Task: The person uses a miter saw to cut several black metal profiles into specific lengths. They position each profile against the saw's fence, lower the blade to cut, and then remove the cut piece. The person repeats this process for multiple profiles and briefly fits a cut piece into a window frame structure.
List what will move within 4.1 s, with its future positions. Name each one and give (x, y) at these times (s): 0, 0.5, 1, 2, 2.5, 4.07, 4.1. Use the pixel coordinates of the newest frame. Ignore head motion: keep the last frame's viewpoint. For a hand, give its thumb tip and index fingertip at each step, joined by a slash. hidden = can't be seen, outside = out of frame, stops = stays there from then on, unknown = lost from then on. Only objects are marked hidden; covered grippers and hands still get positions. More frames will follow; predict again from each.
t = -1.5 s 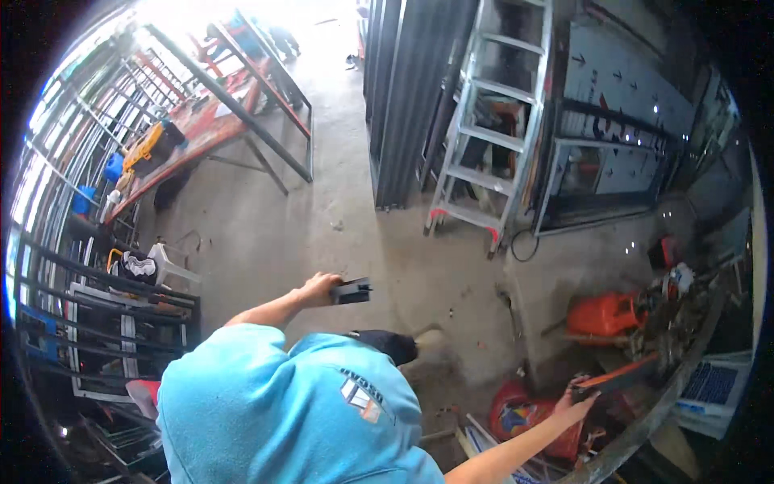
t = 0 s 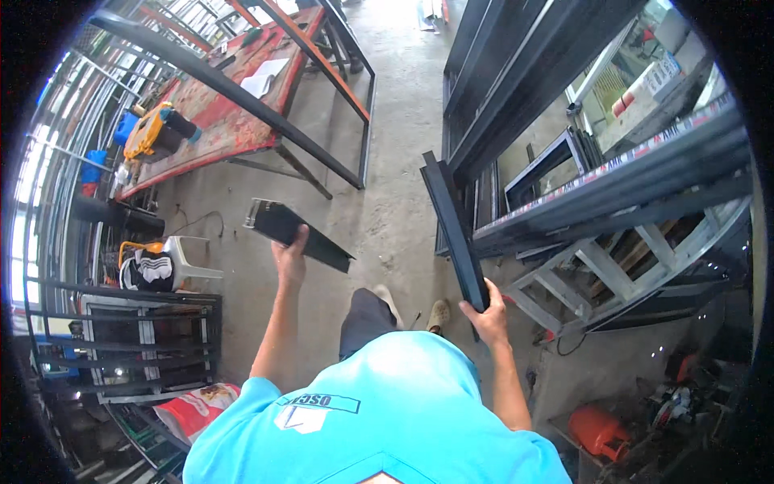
wide black hollow metal profile: (298, 236) (329, 123) (429, 25) outside outside outside outside
long black notched metal profile: (455, 234) (406, 98) (463, 22) outside outside outside outside
left hand: (303, 228)/(295, 220) (333, 112)/(344, 110) (428, 10)/(454, 21) outside outside outside outside
right hand: (462, 304)/(483, 279) (425, 152)/(447, 127) (491, 59)/(504, 34) outside outside outside outside

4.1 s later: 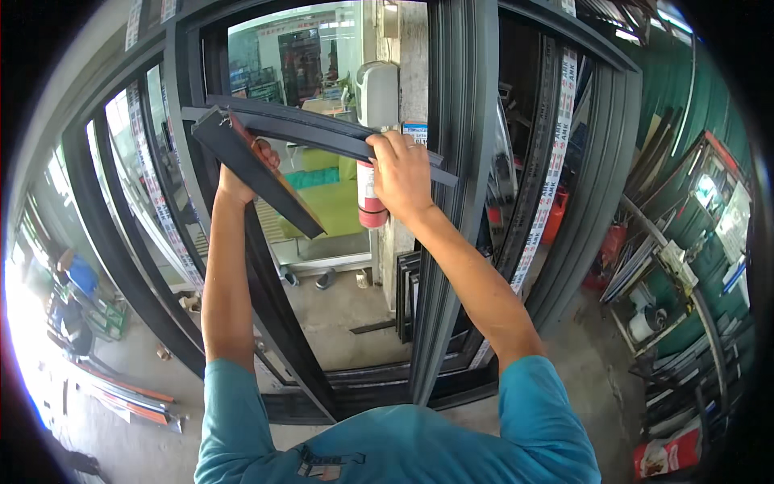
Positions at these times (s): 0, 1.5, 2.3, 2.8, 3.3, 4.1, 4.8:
wide black hollow metal profile: (256, 172) (275, 194) (369, 392) (375, 401) (330, 389) hidden hidden
long black notched metal profile: (324, 131) (309, 176) (381, 328) (384, 355) (422, 413) (374, 358) (311, 97)
left hand: (247, 135)/(258, 148) (251, 162)/(266, 154) (351, 386)/(360, 380) (388, 403)/(373, 400) (343, 384)/(329, 389) (308, 345)/(327, 334) (224, 110)/(242, 103)
right hand: (377, 158)/(371, 141) (387, 236)/(414, 215) (379, 394)/(377, 385) (392, 400)/(393, 395) (442, 446)/(447, 443) (430, 396)/(435, 365) (443, 91)/(427, 61)

